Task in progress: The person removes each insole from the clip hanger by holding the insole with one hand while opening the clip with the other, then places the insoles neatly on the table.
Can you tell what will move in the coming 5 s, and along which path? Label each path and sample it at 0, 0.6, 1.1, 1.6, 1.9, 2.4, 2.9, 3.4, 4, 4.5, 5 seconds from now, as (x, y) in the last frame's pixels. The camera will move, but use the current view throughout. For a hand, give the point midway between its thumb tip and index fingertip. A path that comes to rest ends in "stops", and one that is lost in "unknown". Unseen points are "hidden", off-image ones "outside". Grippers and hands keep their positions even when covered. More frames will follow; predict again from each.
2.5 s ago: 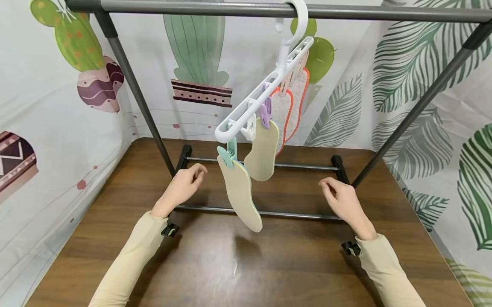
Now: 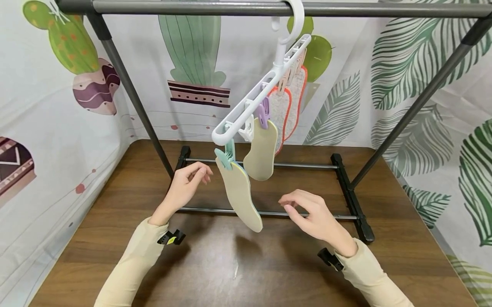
left hand: (210, 171) (210, 174) (212, 177) (215, 180) (215, 181) (217, 183) (215, 178) (214, 171) (215, 167) (219, 159) (227, 155)
right hand: (284, 205) (276, 208) (270, 212) (263, 217) (259, 217) (254, 217) (260, 216) (262, 214) stops

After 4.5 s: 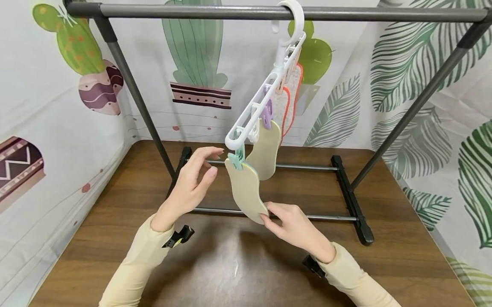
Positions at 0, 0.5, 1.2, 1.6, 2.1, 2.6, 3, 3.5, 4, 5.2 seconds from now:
left hand: (221, 158) (228, 154) (234, 152) (237, 156) (242, 157) (244, 154) (242, 152) (243, 153) (244, 152) (245, 149)

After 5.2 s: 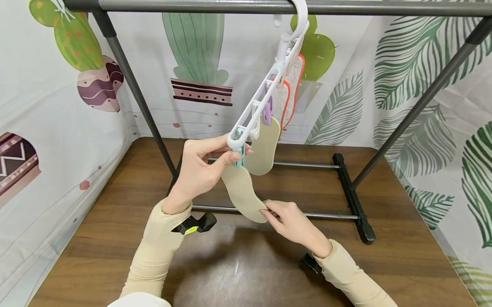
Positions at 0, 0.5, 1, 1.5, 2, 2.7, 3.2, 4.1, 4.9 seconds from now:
beige insole with blue side: (241, 193) (240, 194) (237, 198) (237, 199) (234, 202) (234, 205) (232, 207) (228, 213) (227, 215)
right hand: (265, 214) (265, 215) (262, 215) (262, 215) (261, 215) (259, 215) (258, 217) (256, 218) (256, 220)

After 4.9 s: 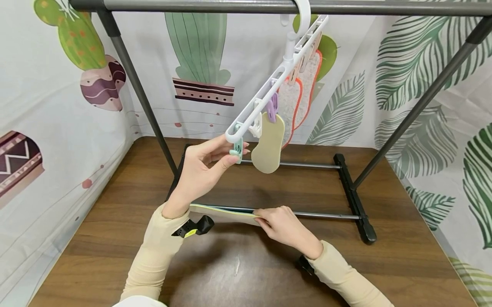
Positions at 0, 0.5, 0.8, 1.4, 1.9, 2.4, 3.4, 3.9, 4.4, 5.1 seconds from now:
beige insole with blue side: (228, 215) (229, 215) (228, 214) (227, 214) (227, 218) (227, 223) (227, 223) (227, 225) stops
right hand: (257, 220) (257, 220) (256, 220) (255, 221) (252, 223) (251, 230) (251, 241) (251, 244) stops

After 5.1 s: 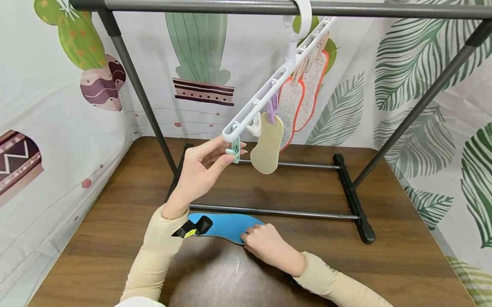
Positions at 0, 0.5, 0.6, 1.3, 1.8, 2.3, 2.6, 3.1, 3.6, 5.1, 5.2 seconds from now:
right hand: (248, 245) (246, 246) (246, 246) (247, 240) (249, 219) (255, 206) (259, 198) (267, 185) (275, 175) (273, 155) (273, 155)

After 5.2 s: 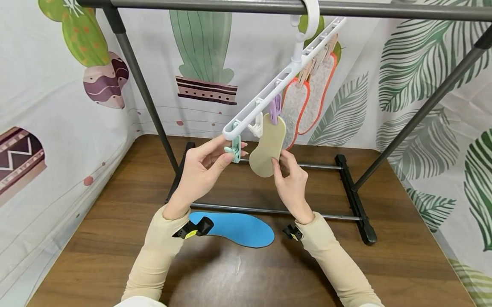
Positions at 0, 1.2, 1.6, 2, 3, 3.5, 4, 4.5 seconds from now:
left hand: (237, 144) (246, 154) (244, 154) (246, 140) (259, 124) (271, 122) (275, 113) (278, 101)

